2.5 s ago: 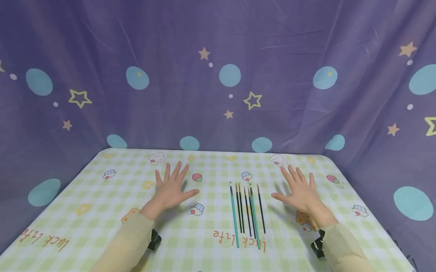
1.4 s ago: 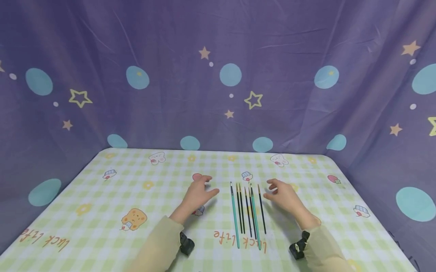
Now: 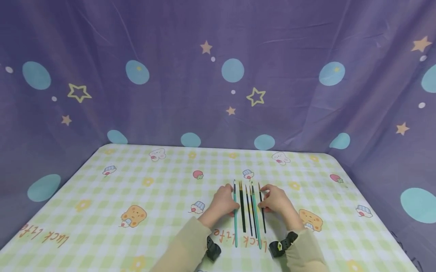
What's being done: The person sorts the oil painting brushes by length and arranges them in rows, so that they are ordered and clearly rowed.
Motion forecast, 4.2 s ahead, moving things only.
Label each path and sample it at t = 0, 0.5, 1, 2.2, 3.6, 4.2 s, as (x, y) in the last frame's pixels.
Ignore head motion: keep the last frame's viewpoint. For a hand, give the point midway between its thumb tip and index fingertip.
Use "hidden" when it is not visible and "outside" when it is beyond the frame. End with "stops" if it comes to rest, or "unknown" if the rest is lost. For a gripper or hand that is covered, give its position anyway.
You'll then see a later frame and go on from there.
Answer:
teal paintbrush: (235, 212) (234, 212) (229, 208) (193, 182) (189, 173) (190, 172)
left hand: (230, 199) (230, 198) (227, 192) (193, 170) (186, 164) (187, 164)

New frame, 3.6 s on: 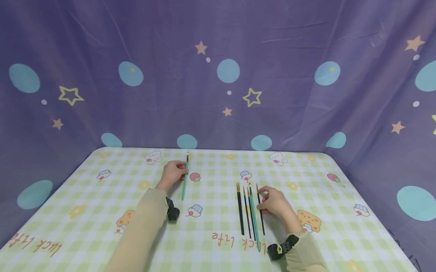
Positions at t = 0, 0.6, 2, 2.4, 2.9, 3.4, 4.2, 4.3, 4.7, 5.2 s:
left hand: (182, 167) (184, 167) (189, 171) (207, 184) (229, 197) (235, 201) stops

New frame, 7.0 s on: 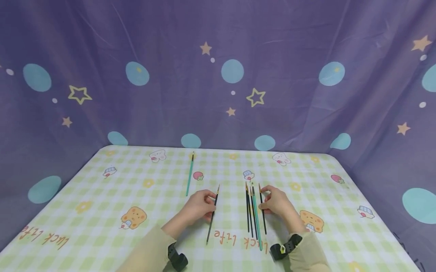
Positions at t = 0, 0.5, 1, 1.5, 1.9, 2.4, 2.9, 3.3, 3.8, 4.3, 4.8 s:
thin black paintbrush: (213, 214) (204, 221) (192, 227) (181, 229) (182, 228) (179, 228) (178, 224) stops
left hand: (212, 203) (203, 208) (191, 215) (179, 218) (178, 218) (177, 218) (182, 210) (205, 204) (231, 202) (242, 199) (242, 196)

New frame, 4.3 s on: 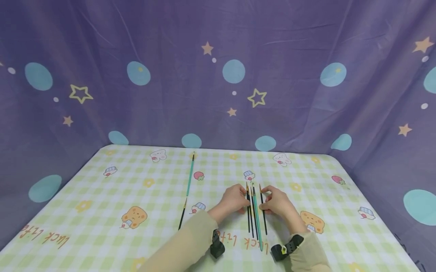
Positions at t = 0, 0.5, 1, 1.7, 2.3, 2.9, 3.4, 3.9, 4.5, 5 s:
thin black paintbrush: (248, 208) (248, 206) (247, 203) (244, 203) (238, 203) (229, 205) (219, 210) (207, 217) (199, 225) (193, 229)
left hand: (243, 200) (242, 196) (243, 197) (241, 194) (235, 193) (226, 192) (216, 196) (205, 203) (197, 211) (192, 216)

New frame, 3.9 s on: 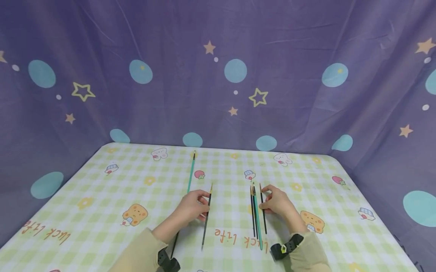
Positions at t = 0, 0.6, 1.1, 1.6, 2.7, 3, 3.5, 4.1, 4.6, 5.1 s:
thin black paintbrush: (207, 215) (200, 223) (194, 227) (192, 225) (189, 227) stops
left hand: (205, 202) (198, 209) (192, 214) (189, 214) (190, 211) (205, 211) (230, 212) (246, 205) stops

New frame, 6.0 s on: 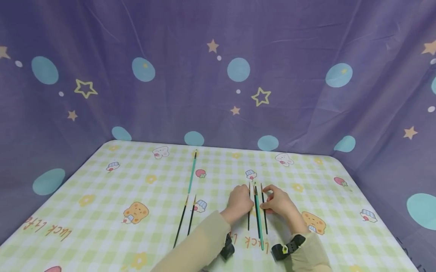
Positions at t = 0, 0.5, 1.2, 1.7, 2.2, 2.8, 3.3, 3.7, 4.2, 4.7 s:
thin dark blue paintbrush: (249, 206) (246, 207) (234, 209) (221, 213) (211, 220) (203, 226) (200, 225) stops
left hand: (244, 200) (244, 202) (231, 198) (218, 201) (209, 207) (200, 214) (196, 213) stops

